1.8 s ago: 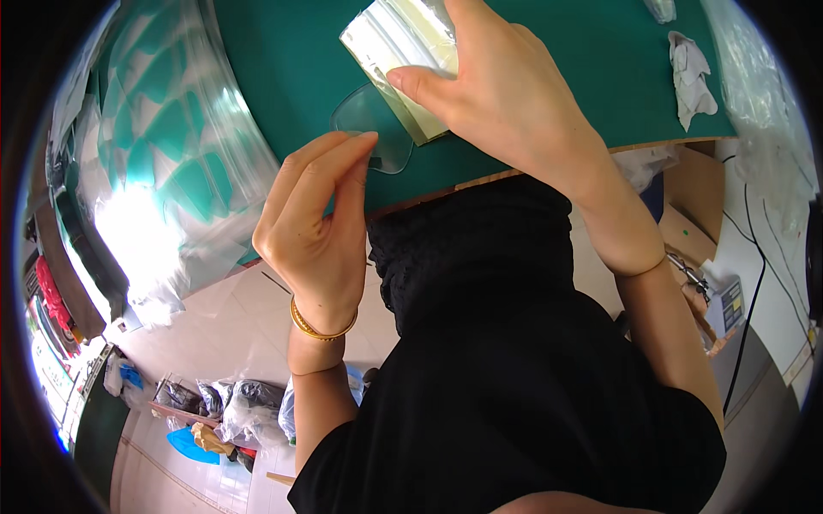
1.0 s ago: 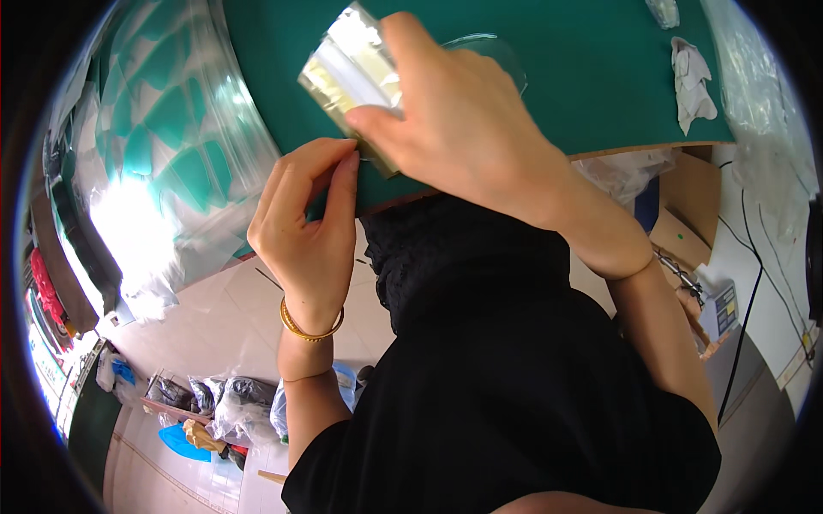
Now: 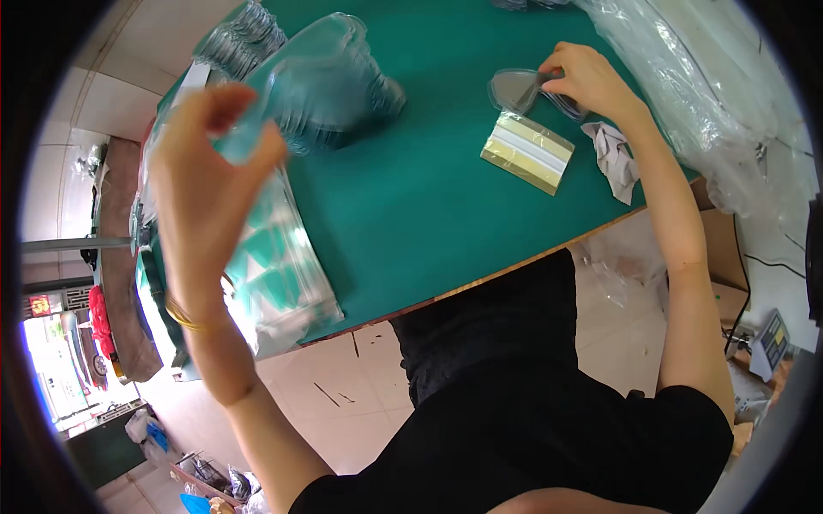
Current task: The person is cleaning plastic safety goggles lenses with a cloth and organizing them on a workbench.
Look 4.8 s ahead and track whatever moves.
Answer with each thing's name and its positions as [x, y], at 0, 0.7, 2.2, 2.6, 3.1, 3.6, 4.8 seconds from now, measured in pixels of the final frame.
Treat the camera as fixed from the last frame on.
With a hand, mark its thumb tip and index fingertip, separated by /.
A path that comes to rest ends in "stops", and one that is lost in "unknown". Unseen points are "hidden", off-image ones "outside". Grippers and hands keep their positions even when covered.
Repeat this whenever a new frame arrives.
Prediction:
white cleaning cloth: [615, 159] [599, 132] [473, 217] [486, 225] [481, 226] [480, 229] [389, 294]
clear goggle lens: [538, 86] [435, 230] [421, 240] [427, 237] stops
left hand: [272, 133]/[253, 99] [330, 252]/[316, 215] [409, 296]/[381, 254] [415, 310]/[404, 274] [396, 347]/[398, 328] [408, 354]/[408, 350] [419, 298]/[385, 259]
right hand: [551, 83]/[548, 66] [578, 123]/[583, 107] [468, 218]/[454, 211] [489, 223]/[476, 216] [485, 224]/[475, 218] [485, 225]/[474, 220] [409, 281]/[403, 275]

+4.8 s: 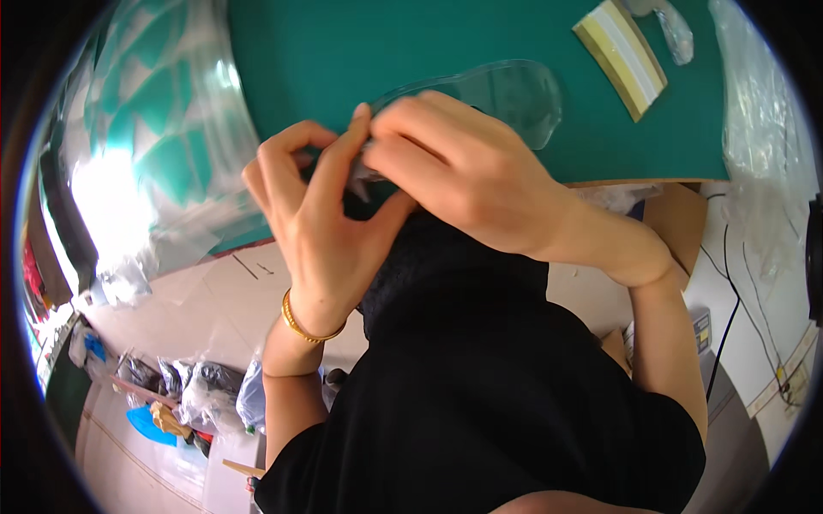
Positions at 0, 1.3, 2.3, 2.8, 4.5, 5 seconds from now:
white cleaning cloth: [364, 173] [700, 114] stops
lens-shaped protective film: hidden [84, 188] [296, 145] [539, 169] [462, 103] [461, 103]
clear film backing sheet: [161, 135] [179, 130] [162, 117] stops
left hand: [407, 186]/[370, 117] [133, 193]/[132, 184] [52, 308]/[48, 213] [383, 249]/[340, 225] [371, 141]/[319, 101] [372, 143]/[320, 101]
right hand: [406, 160]/[402, 151] [130, 108]/[111, 99] unknown

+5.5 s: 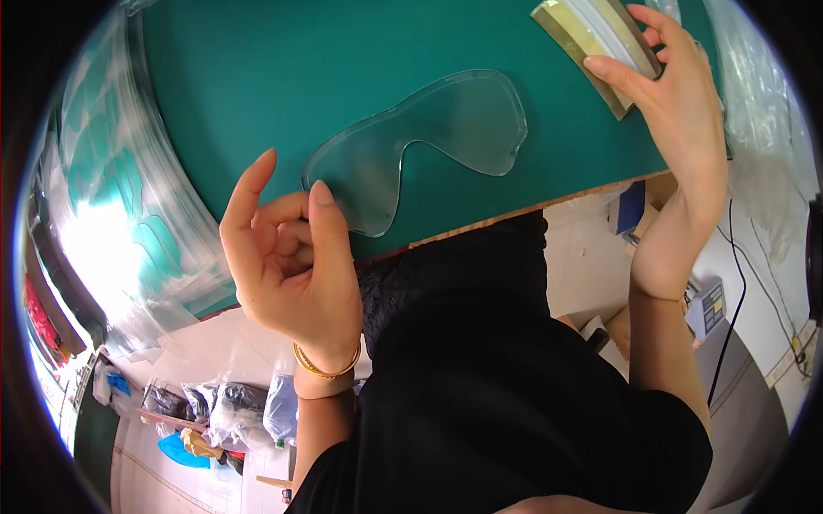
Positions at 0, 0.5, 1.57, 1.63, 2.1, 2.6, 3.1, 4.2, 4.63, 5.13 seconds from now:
yellow and white squeegee card: [599, 45] [514, 117] [601, 139] [625, 151] [580, 104] [592, 139] [610, 161] [408, 121] [390, 139] [421, 116]
lens-shaped protective film: [409, 134] [400, 129] [434, 153] [465, 170] [410, 136] [410, 132] [404, 128] [364, 167] [355, 175] [364, 170]
left hand: [324, 188]/[268, 156] [321, 179]/[272, 147] [368, 187]/[246, 128] [399, 208]/[219, 130] [324, 186]/[218, 146] [320, 185]/[225, 147] [310, 192]/[234, 158] [313, 208]/[256, 164] [326, 212]/[264, 167] [330, 205]/[249, 156]
right hand: [613, 48]/[656, 15] [520, 100]/[564, 70] [568, 104]/[604, 82] [571, 107]/[613, 82] [583, 62]/[605, 53] [578, 107]/[602, 83] [563, 101]/[602, 68] [413, 112]/[460, 72] [405, 135]/[448, 99] [429, 109]/[481, 69]

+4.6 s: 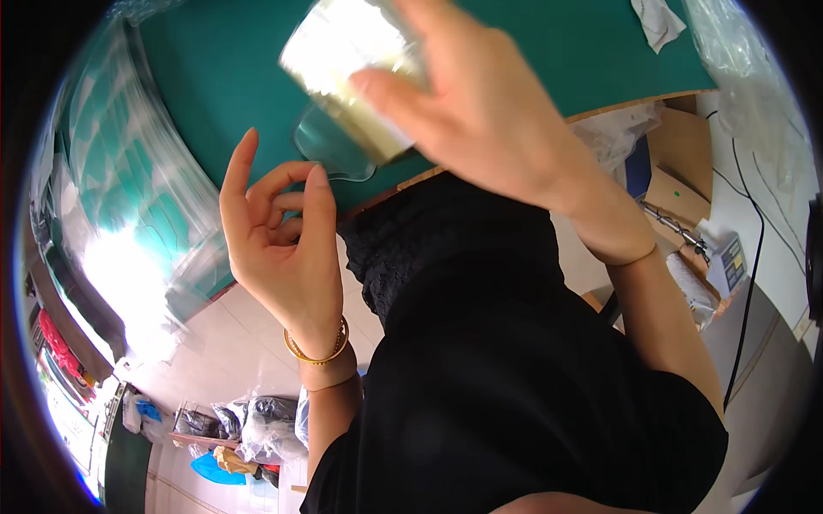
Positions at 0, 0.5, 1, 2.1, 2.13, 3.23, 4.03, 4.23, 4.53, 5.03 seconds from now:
yellow and white squeegee card: [358, 75] [381, 55] [376, 64] outside stops
white cleaning cloth: [657, 22] [657, 22] [657, 22] [657, 22] [657, 22] [466, 27] [350, 78] [291, 164] [448, 73] [566, 50]
clear goggle lens: [345, 135] [345, 135] [345, 135] [340, 25] outside hidden hidden hidden hidden hidden
clear goggle lens: hidden hidden hidden outside outside [370, 77] [357, 113] [391, 72] [376, 91] [366, 93]
lens-shaped protective film: [342, 136] [347, 123] [343, 126] [343, 19] outside hidden hidden hidden hidden hidden
left hand: [318, 173]/[258, 140] [318, 156]/[243, 126] [311, 172]/[257, 138] [297, 66]/[273, 19] [245, 40]/outside [351, 173]/[281, 116] [351, 179]/[289, 117] [345, 177]/[281, 107] [355, 183]/[295, 120] [345, 181]/[281, 117]
right hand: [377, 81]/[411, 47] [394, 56]/[435, 19] [386, 67]/[425, 30] outside outside [500, 33]/[468, 5] [369, 91]/[345, 78] [340, 154]/[325, 146] [453, 83]/[441, 62] [571, 39]/[573, 20]

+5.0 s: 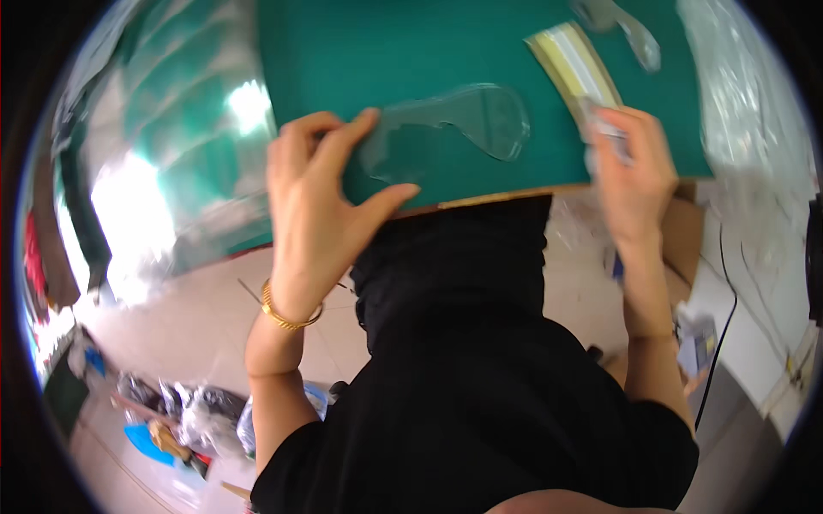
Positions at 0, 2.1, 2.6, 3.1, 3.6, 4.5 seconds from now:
white cleaning cloth: [602, 134] hidden [668, 119] stops
lens-shaped protective film: hidden hidden [526, 318] [496, 262] [457, 131] [454, 131]
left hand: [405, 185]/[377, 111] [104, 174]/[124, 132] [457, 309]/[454, 308] [424, 250]/[429, 227] [382, 148]/[352, 107] [381, 149]/[347, 106]
right hand: [608, 126]/[614, 112] outside [571, 292]/[590, 247] [574, 196]/[579, 195] [539, 116]/[542, 134] [535, 117]/[538, 135]

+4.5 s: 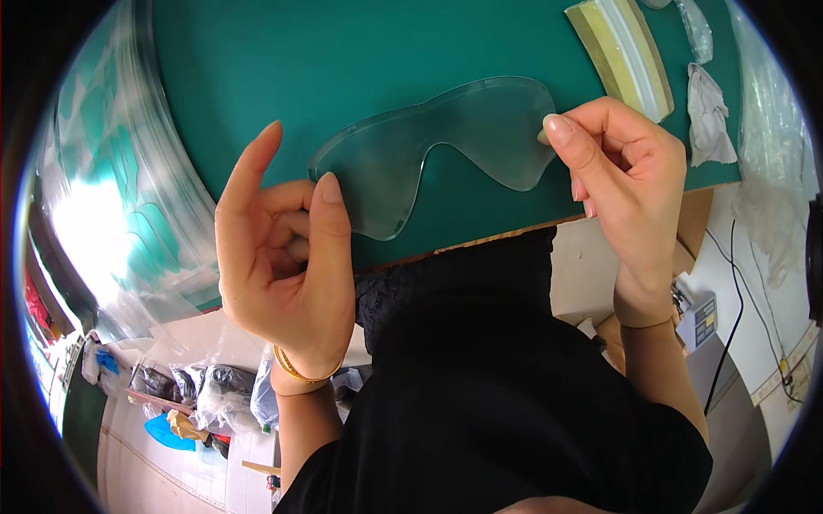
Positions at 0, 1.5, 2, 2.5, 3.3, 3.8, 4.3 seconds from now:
yellow and white squeegee card: [622, 60] [638, 122] [443, 105] [446, 98] [319, 156] [598, 14] [615, 31]
clear goggle lens: [431, 135] [431, 135] [431, 135] [431, 135] [431, 135] [442, 105] hidden
clear goggle lens: hidden hidden hidden hidden hidden [685, 3] outside
lens-shaped protective film: [431, 135] [434, 127] [372, 165] [380, 167] [436, 132] [458, 114] hidden
left hand: [329, 185]/[270, 135] [323, 172]/[271, 122] [326, 176]/[272, 123] [336, 193]/[252, 123] [312, 238]/[249, 175] [408, 151]/[408, 84] unknown
right hand: [550, 120]/[552, 140] [653, 94]/[685, 95] [465, 117]/[522, 100] [462, 98]/[512, 74] [340, 185]/[371, 125] [619, 12]/[630, 13] [678, 4]/outside

